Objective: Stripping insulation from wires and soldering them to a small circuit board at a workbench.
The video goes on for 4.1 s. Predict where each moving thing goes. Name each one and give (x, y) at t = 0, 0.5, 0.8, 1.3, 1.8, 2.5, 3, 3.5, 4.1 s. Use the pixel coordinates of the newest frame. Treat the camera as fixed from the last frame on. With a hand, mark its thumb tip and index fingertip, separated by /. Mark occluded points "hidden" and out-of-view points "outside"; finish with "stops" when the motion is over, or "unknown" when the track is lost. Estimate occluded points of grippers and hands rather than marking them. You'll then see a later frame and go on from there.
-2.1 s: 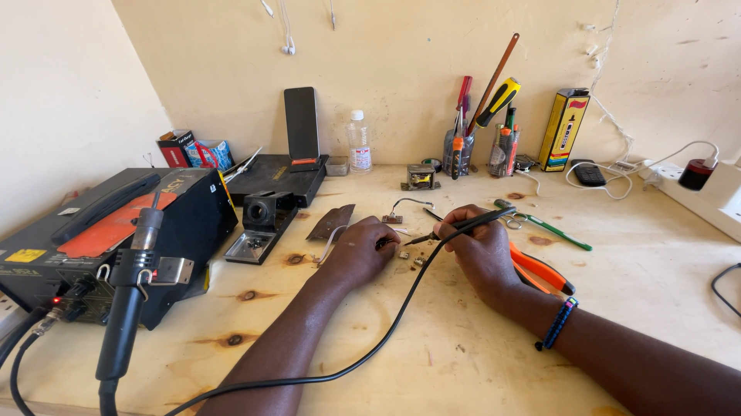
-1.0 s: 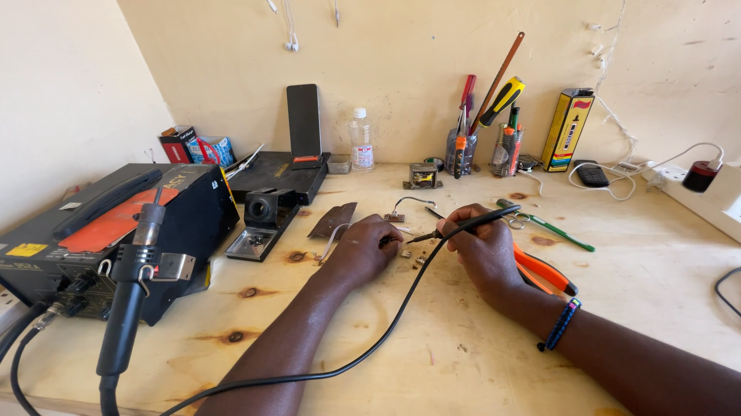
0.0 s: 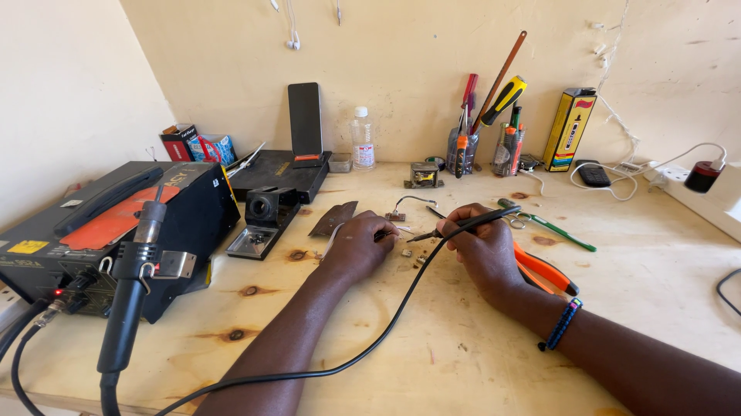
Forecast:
left hand: (395, 239)/(397, 234) (394, 240)/(398, 235) (394, 240)/(398, 234) (391, 229)/(394, 219) (385, 231)/(389, 230) (385, 234)/(383, 235) stops

